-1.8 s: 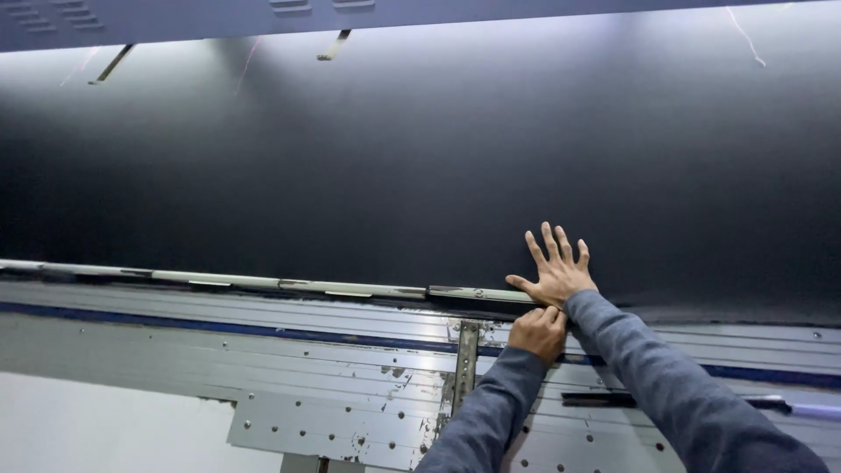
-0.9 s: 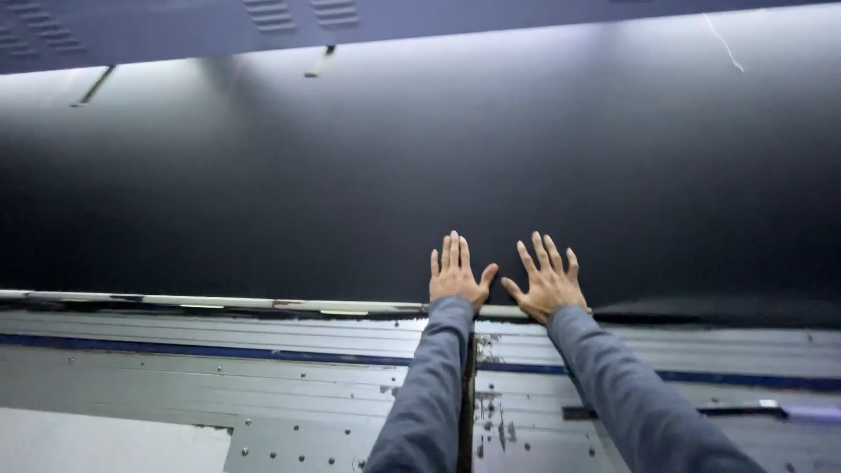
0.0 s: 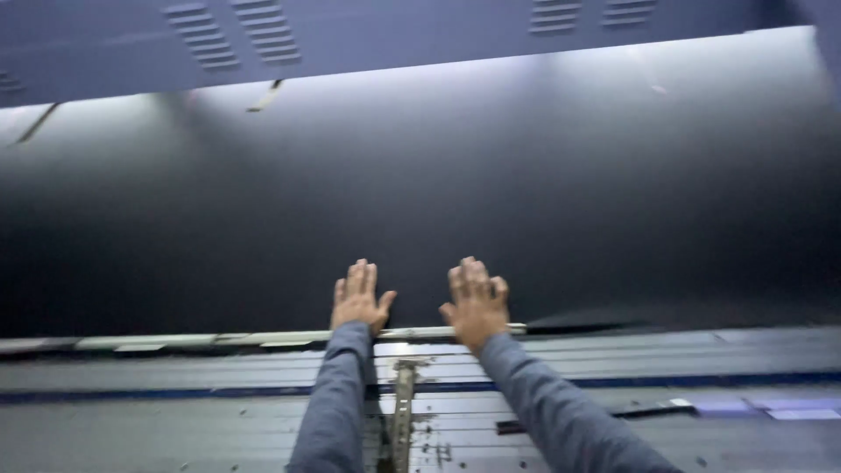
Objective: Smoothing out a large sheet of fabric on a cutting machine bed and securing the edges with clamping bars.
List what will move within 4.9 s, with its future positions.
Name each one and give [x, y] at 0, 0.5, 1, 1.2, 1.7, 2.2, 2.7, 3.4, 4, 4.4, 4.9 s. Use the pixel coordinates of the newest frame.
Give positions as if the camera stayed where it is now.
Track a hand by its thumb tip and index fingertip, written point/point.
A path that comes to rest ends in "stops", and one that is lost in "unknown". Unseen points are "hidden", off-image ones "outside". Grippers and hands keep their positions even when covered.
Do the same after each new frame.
black clamping bar: [618, 415] [618, 438] [656, 283] [622, 260] [615, 256] [615, 256] [615, 256] [604, 321] [603, 319] [607, 313] [597, 309]
left hand: [393, 290]/[371, 265] [471, 296]/[458, 277] [605, 333]/[595, 310] [612, 324]/[607, 316] [633, 308]/[627, 302] [643, 312]/[650, 299] [651, 327]/[658, 314] [658, 337]/[661, 335] [617, 284]/[568, 254] [608, 278]/[563, 251] [595, 278]/[557, 247]
right hand: [444, 308]/[452, 274] [593, 429]/[586, 406] [629, 284]/[626, 272] [605, 269]/[602, 254] [673, 313]/[663, 294] [687, 316]/[688, 310] [648, 241]/[643, 221] [613, 299]/[622, 251] [614, 294]/[619, 254] [610, 289]/[622, 250] [610, 279]/[628, 244]

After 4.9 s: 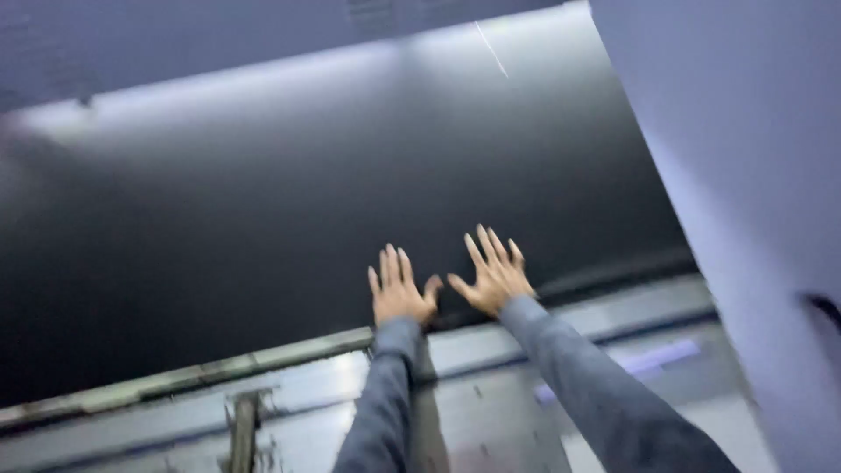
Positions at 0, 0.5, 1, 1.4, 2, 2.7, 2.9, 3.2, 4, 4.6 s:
black clamping bar: [453, 319] [455, 331] [473, 318] stops
lavender clamping bar: [627, 369] [627, 369] [627, 369] [645, 342] [604, 240] [597, 241] [597, 241] [597, 241] [606, 255] [616, 287]
left hand: [449, 287]/[412, 260] [421, 284]/[391, 265] [446, 284]/[407, 261] [544, 283]/[531, 265] [604, 302]/[592, 298] [616, 295]/[609, 290] [651, 285]/[650, 270] [662, 283]/[661, 281] [675, 297]/[675, 295] [664, 304]/[667, 301]
right hand: [458, 287]/[476, 247] [464, 283]/[483, 248] [653, 384]/[617, 342] [636, 351]/[627, 332] [627, 261]/[619, 231] [673, 273]/[662, 262] [681, 265]/[670, 260] [685, 264]/[671, 269] [608, 229]/[613, 193] [599, 264]/[602, 217]

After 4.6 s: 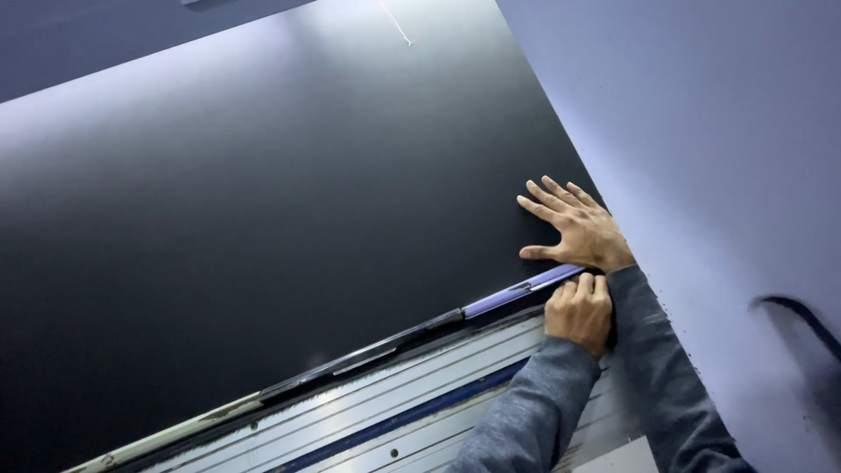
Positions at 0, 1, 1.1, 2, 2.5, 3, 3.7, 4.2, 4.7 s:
lavender clamping bar: [539, 282] [550, 271] [564, 274] [550, 275] stops
left hand: [594, 295]/[596, 290] [551, 247]/[504, 213] [551, 242]/[502, 212] [443, 256]/[416, 236] [430, 264]/[407, 241] [418, 272]/[382, 253] [423, 256]/[390, 243] [509, 220]/[457, 210] [530, 262]/[509, 233]
right hand: [518, 258]/[517, 201] [526, 224]/[538, 189] [526, 220]/[540, 182] [449, 246]/[467, 214] [431, 249]/[457, 217] [412, 263]/[437, 229] [481, 386]/[503, 333] unknown

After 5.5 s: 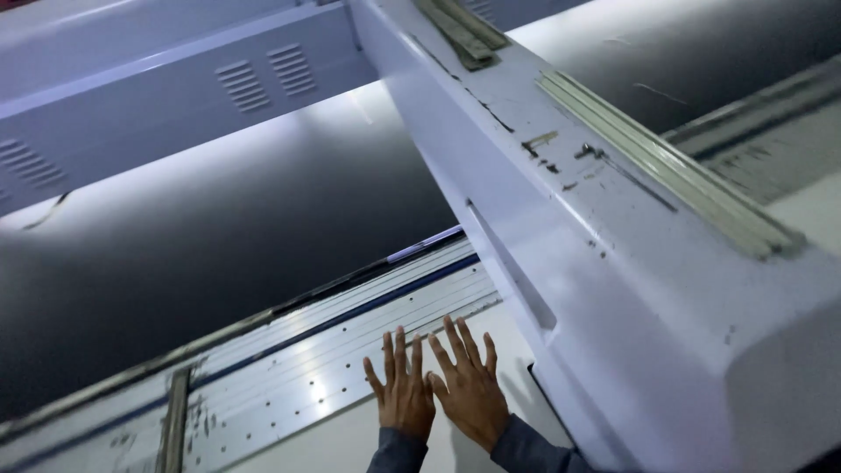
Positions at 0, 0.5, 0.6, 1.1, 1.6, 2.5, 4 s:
off-white clamping bar: hidden hidden hidden hidden hidden [566, 181] [551, 159]
left hand: [428, 373]/[417, 335] [471, 416]/[482, 375] [493, 450]/[506, 408] outside outside [751, 269]/[736, 221] [532, 208]/[525, 204]
right hand: [429, 373]/[430, 334] [469, 417]/[496, 386] [492, 448]/[525, 419] outside outside [762, 246]/[759, 227] [531, 181]/[529, 183]

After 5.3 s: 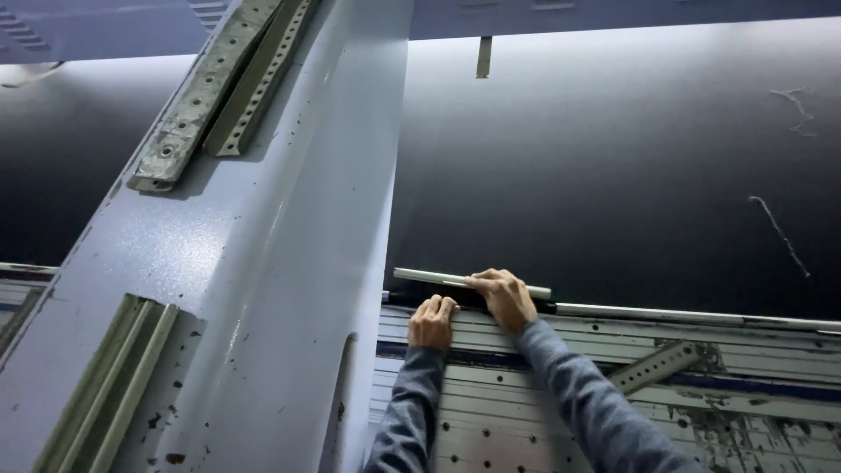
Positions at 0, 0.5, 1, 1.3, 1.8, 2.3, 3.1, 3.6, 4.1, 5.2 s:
off-white clamping bar: [472, 282] [475, 297] [470, 298] [473, 296] [461, 297] [466, 303] [468, 299] [477, 299] [476, 304] [467, 296]
left hand: [461, 305]/[454, 308] [461, 308]/[455, 312] [454, 307]/[453, 307] [461, 258]/[438, 240] [460, 252]/[428, 228] [462, 260]/[429, 232] [422, 252]/[404, 235] [419, 244]/[397, 223] [425, 248]/[405, 225] [430, 251]/[406, 226]
right hand: [478, 286]/[467, 284] [483, 302]/[471, 304] [474, 311]/[469, 306] [475, 310]/[473, 305] [477, 286]/[475, 283] [475, 255]/[503, 230] [521, 268]/[541, 240] [528, 266]/[551, 233] [526, 270]/[551, 235] [517, 285]/[539, 251]

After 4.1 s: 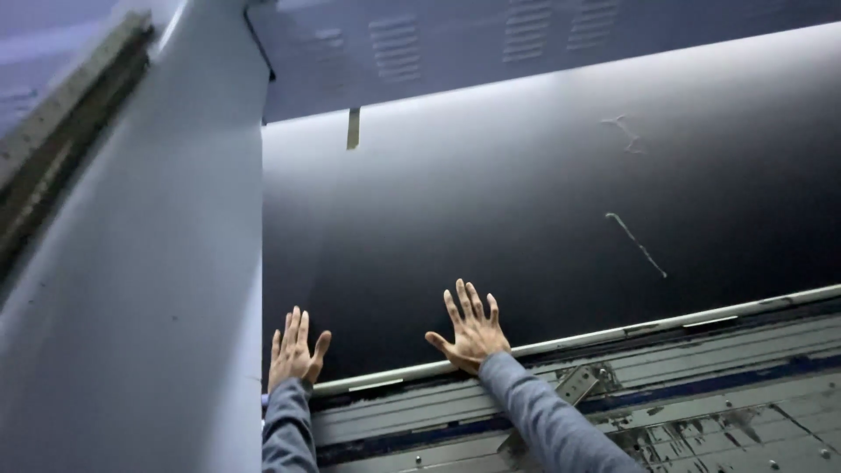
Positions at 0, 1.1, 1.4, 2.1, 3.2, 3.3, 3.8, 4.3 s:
left hand: [327, 330]/[305, 307] [335, 329]/[307, 307] [371, 351]/[347, 322] outside outside outside outside outside
right hand: [428, 332]/[448, 288] [422, 350]/[435, 310] [417, 374]/[429, 328] outside/[483, 465] outside outside outside outside

